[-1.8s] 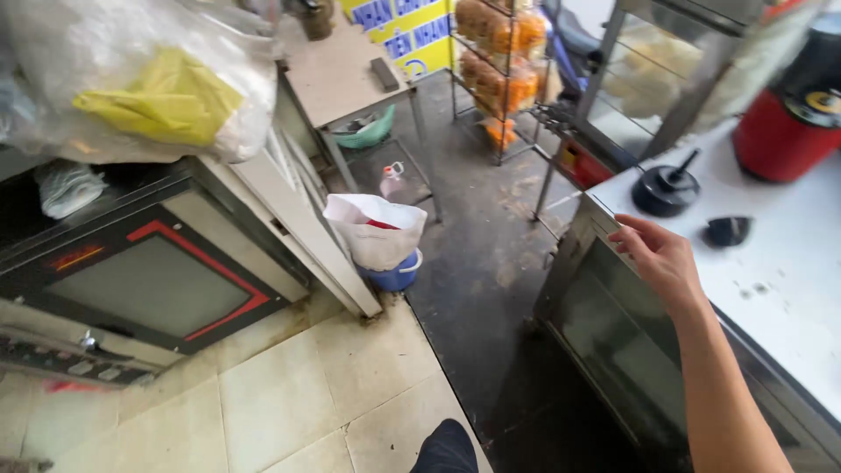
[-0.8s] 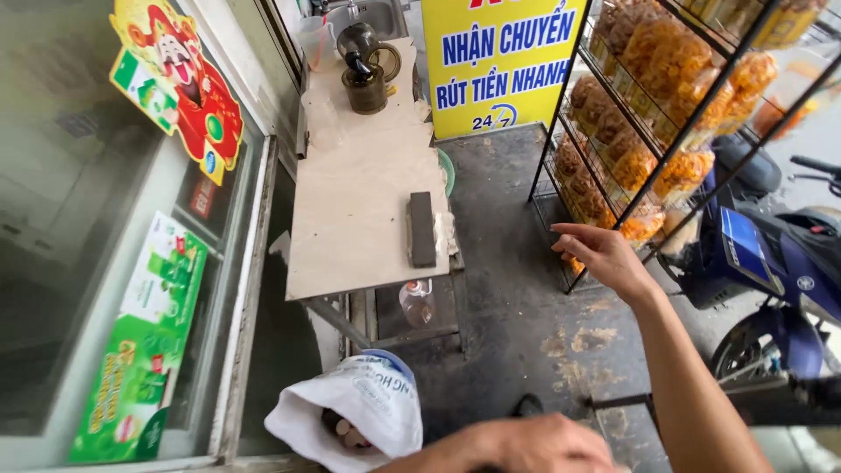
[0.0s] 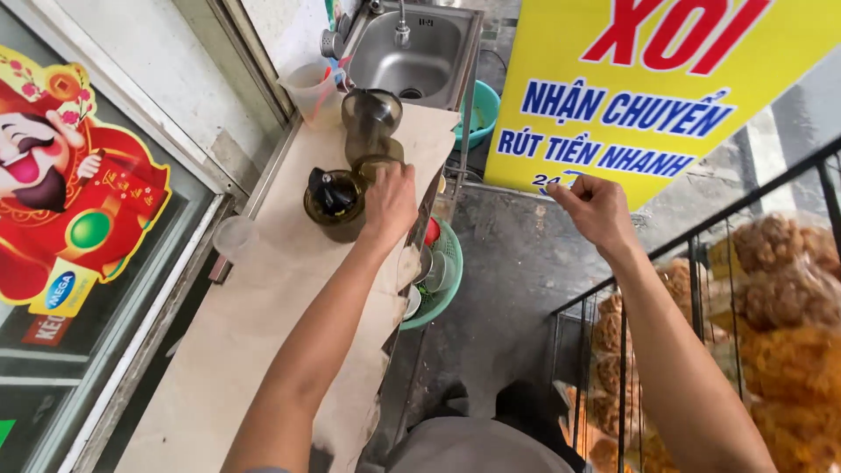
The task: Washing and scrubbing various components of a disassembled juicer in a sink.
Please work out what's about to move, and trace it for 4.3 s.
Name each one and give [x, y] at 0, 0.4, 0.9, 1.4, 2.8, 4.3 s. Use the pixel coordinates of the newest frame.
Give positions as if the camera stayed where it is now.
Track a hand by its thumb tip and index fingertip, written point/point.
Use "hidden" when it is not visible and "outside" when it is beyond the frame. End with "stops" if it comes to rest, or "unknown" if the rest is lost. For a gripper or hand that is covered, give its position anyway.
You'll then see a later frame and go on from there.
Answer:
smoky translucent juicer hopper: [372, 129] [380, 105] [401, 30] [392, 59] [410, 65] [394, 60]
flexible metal faucet sprayer: [402, 32] [402, 32] [402, 32] [420, 23] [395, 27] [389, 22]
left hand: [407, 198]/[407, 172] [395, 130]/[405, 107] [387, 22]/[386, 28] [381, 52]/[375, 60] [371, 43]/[381, 71] [389, 56]/[373, 67]
right hand: [550, 191]/[577, 215] [534, 65]/[553, 77] [428, 16]/[428, 13] [420, 18]/[415, 21] [400, 10]/[390, 18] [392, 2]/[387, 4]

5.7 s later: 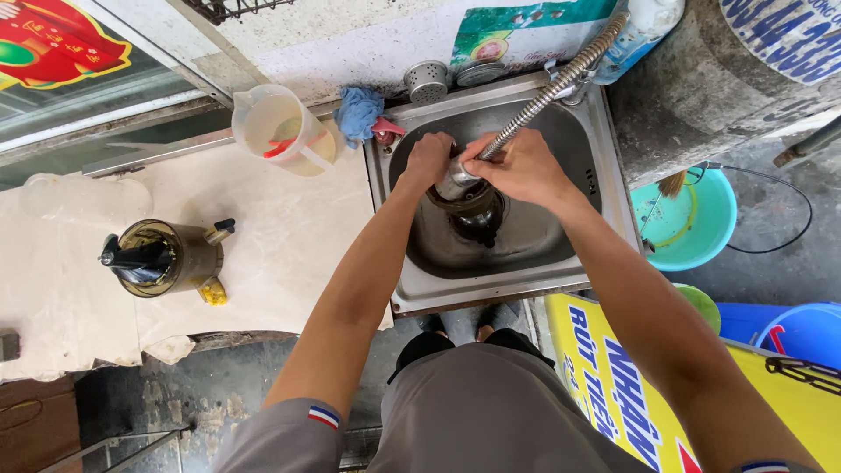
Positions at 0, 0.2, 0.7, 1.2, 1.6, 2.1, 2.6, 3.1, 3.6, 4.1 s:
smoky translucent juicer hopper: [470, 204] [472, 203] [479, 203] [464, 182] [474, 189] [476, 202] [496, 206] [453, 185] stops
flexible metal faucet sprayer: [464, 171] [474, 161] [496, 181] [499, 164] [511, 179] [511, 179] [493, 173] [475, 162] [482, 168] [479, 157]
left hand: [449, 170]/[450, 148] [446, 177]/[448, 147] [462, 179]/[469, 152] [509, 226]/[513, 197] [497, 197]/[501, 189] [451, 198]/[442, 195] [482, 187]/[469, 165] [471, 202]/[473, 183] [469, 215]/[475, 199] [449, 229]/[472, 212]
right hand: [471, 166]/[467, 158] [473, 163]/[470, 155] [495, 179]/[493, 173] [493, 169]/[492, 160] [509, 196]/[503, 169] [486, 167]/[483, 174] [482, 189]/[481, 154] [470, 161]/[468, 148] [477, 168]/[474, 158] [479, 155]/[478, 146]

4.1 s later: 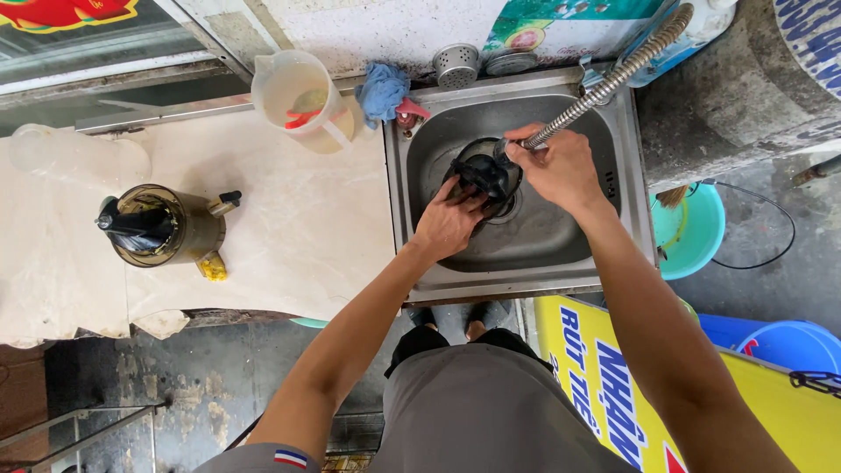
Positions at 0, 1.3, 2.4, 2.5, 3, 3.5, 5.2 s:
smoky translucent juicer hopper: [480, 181] [477, 161] [465, 184] [462, 181] [500, 207] [471, 181] [139, 444]
flexible metal faucet sprayer: [510, 151] [501, 154] [542, 183] [540, 193] [501, 177] [545, 185] hidden
left hand: [466, 222]/[492, 206] [478, 194]/[473, 164] [463, 199]/[449, 197] [461, 198]/[454, 191] [508, 206]/[499, 199] [482, 221]/[481, 213] outside
right hand: [512, 149]/[511, 140] [498, 152]/[499, 143] [537, 182]/[538, 172] [539, 189]/[539, 178] [507, 170]/[506, 163] [534, 181]/[533, 175] unknown

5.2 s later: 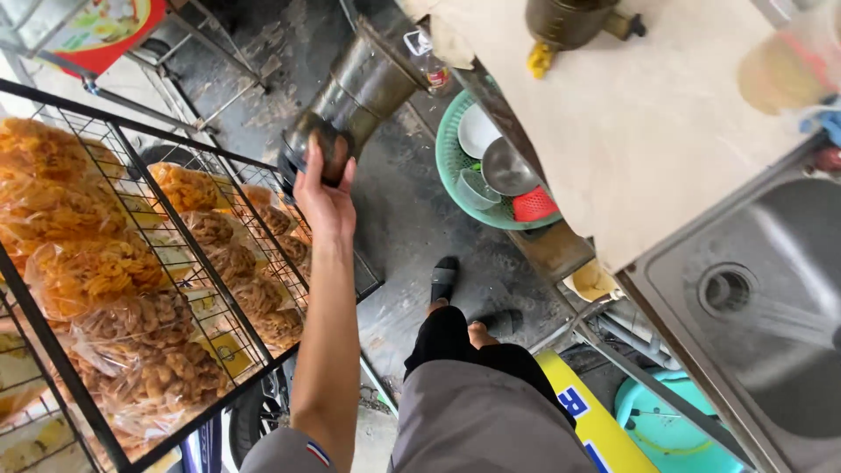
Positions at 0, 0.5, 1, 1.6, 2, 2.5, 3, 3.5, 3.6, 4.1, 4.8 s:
smoky translucent juicer hopper: [352, 102] [472, 146] [466, 165] [473, 164] [473, 164] [473, 164] hidden hidden hidden hidden hidden
black juicer auger: outside outside outside [619, 14] [709, 101] outside [726, 312] [739, 306] [732, 303] [752, 299] [782, 288]
smoky juicer chamber with spouts: [572, 18] [572, 18] [572, 18] [572, 18] [691, 120] [716, 107] [695, 115] stops
left hand: [318, 151]/[321, 138] [467, 142]/[471, 143] [487, 148]/[489, 153] [566, 81]/[537, 16] [728, 152]/[734, 24] [785, 163]/[801, 67] [768, 291]/[759, 311] [794, 277]/[779, 301] [792, 284]/[773, 299] [811, 301]/[788, 298] [796, 317]/[819, 265]

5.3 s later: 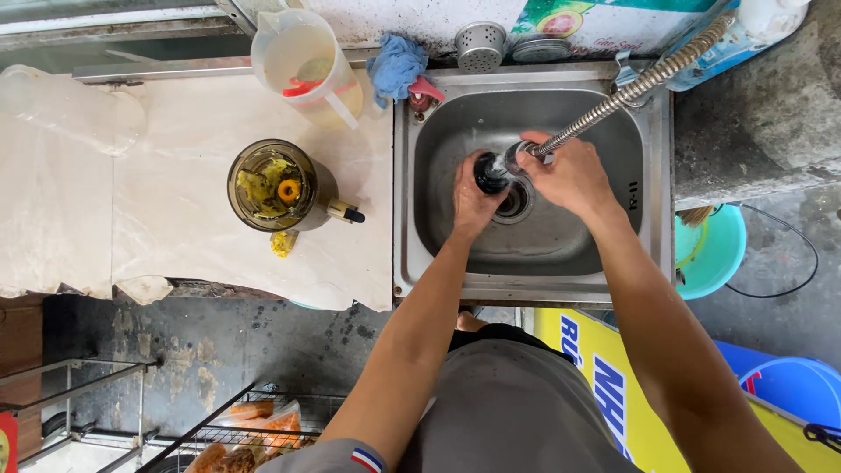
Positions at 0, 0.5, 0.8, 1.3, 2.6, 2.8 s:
black juicer auger: [491, 173] [488, 192] [490, 192] [483, 167] [495, 183] [484, 187]
left hand: [507, 188]/[482, 152] [478, 166]/[496, 169] [491, 172]/[498, 168] [501, 184]/[472, 146] [483, 163]/[504, 168] [471, 168]/[501, 176]

